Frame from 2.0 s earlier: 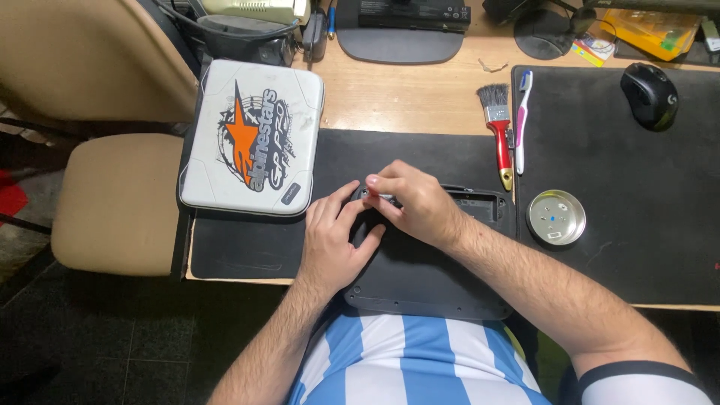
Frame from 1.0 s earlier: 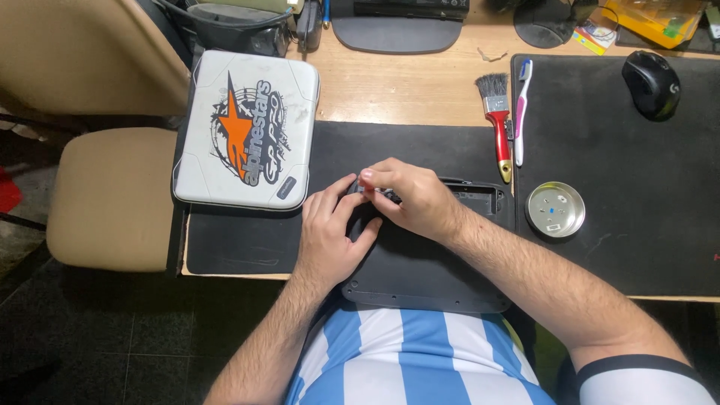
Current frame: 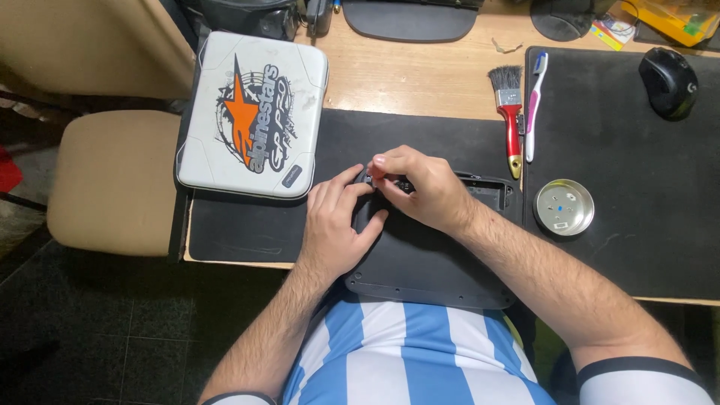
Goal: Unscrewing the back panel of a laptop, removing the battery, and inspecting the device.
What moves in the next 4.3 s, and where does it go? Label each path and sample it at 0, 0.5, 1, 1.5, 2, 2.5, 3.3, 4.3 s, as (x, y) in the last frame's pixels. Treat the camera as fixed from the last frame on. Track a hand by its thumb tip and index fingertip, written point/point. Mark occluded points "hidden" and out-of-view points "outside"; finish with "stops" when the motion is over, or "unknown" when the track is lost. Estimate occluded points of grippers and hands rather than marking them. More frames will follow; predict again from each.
red and orange screwdriver: (377, 174) (380, 177) (377, 176) (378, 177) (377, 181) (378, 174) (378, 177) (514, 180)
right hand: (377, 178)/(371, 161) (373, 181)/(374, 166) (372, 180)/(368, 166) (373, 183)/(375, 170) (376, 190)/(374, 174) (371, 183)/(372, 165) (376, 181)/(376, 166) (499, 193)/(547, 157)

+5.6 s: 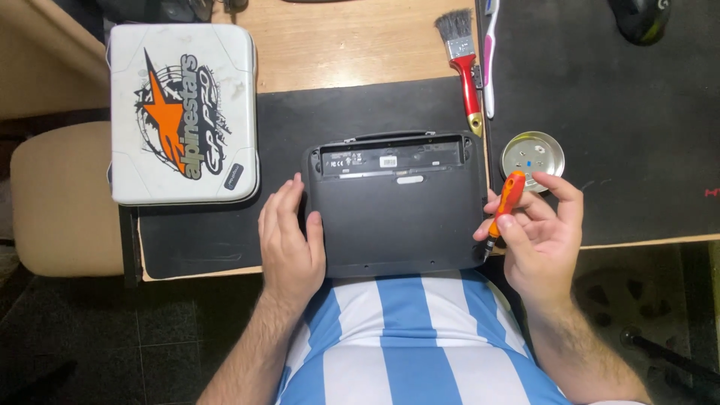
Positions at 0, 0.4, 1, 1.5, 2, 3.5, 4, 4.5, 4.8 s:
red and orange screwdriver: (505, 206) (586, 193) (584, 152) (580, 153) (532, 215) (466, 220) stops
left hand: (314, 212)/(301, 183) (345, 238)/(314, 187) (369, 265)/(354, 196) (375, 270)/(356, 196) (440, 257)/(437, 231) (422, 256)/(421, 249) stops
right hand: (502, 219)/(539, 173) (572, 197)/(641, 170) (567, 155)/(619, 142) (565, 155)/(619, 144) (513, 225)/(563, 196) (449, 229)/(485, 199) (449, 227)/(485, 196) (450, 230)/(488, 201) (447, 231)/(480, 206)

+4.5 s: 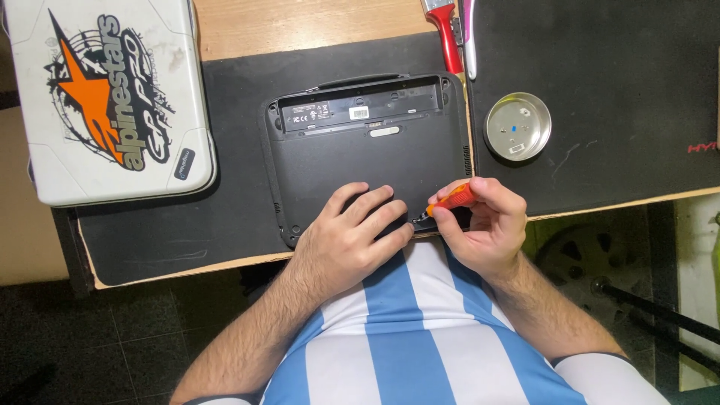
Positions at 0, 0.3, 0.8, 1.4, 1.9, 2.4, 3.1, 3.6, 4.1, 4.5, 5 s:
red and orange screwdriver: (452, 199) (449, 202) (431, 231) (429, 234) (432, 229) (429, 233) (429, 236) (440, 232) (430, 238) stops
right hand: (435, 208)/(475, 176) (432, 210)/(466, 182) (423, 234)/(430, 236) (421, 242)/(440, 238) (422, 231)/(440, 231) (422, 239)/(434, 238) (417, 239)/(425, 238) (423, 237)/(446, 237) (411, 244)/(421, 247) (419, 239)/(427, 246) (420, 241)/(427, 244)

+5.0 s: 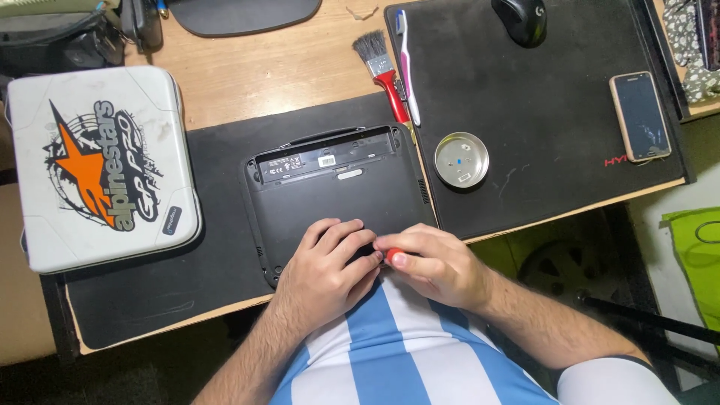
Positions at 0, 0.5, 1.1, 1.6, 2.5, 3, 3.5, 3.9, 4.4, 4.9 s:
red and orange screwdriver: (393, 256) (399, 251) (402, 255) (399, 254) (511, 147) (519, 147) (476, 210) (475, 211) (471, 211) (451, 234)
left hand: (374, 268)/(376, 259) (373, 267)/(377, 258) (373, 267)/(374, 258) (372, 265)/(376, 258) (380, 257)/(385, 253) (381, 257)/(386, 252) (402, 251)/(401, 248) (407, 255)/(415, 245) stops
right hand: (386, 261)/(388, 260) (389, 256)/(396, 262) (391, 263)/(394, 260) (389, 261)/(392, 260) (495, 149)/(530, 129) (504, 149)/(541, 132) (460, 218)/(493, 183) (460, 216)/(494, 186) (456, 215)/(487, 187) (432, 234)/(450, 235)

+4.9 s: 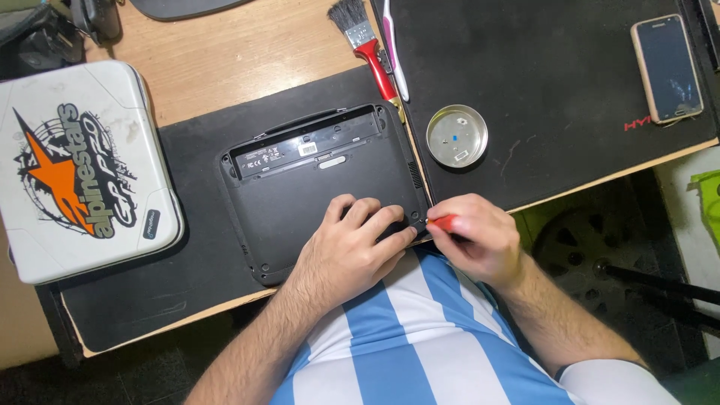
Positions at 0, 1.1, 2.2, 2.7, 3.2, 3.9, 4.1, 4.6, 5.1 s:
right hand: (423, 223)/(442, 224) (421, 224)/(435, 215) (421, 223)/(436, 217) (418, 228)/(434, 223) (421, 229)/(437, 219) (435, 230)/(445, 221) (429, 235)/(438, 218) (445, 231)/(442, 220) (439, 225)/(426, 214)

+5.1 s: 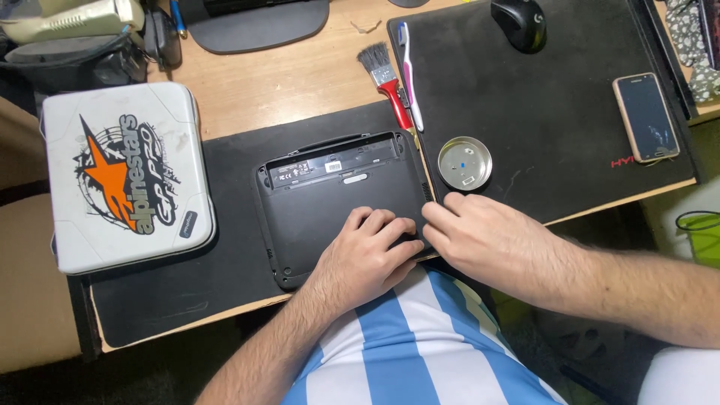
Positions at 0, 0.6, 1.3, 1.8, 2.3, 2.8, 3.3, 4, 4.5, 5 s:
red and orange screwdriver: hidden hidden hidden hidden hidden hidden (511, 208) (521, 156) (516, 157) (499, 171)
right hand: (452, 236)/(440, 227) (452, 238)/(447, 228) (452, 240)/(443, 230) (458, 235)/(450, 230) (453, 232)/(445, 228) (453, 234)/(441, 229) (480, 215)/(490, 208) (502, 147)/(517, 149) (496, 149)/(510, 150) (475, 164)/(492, 166)

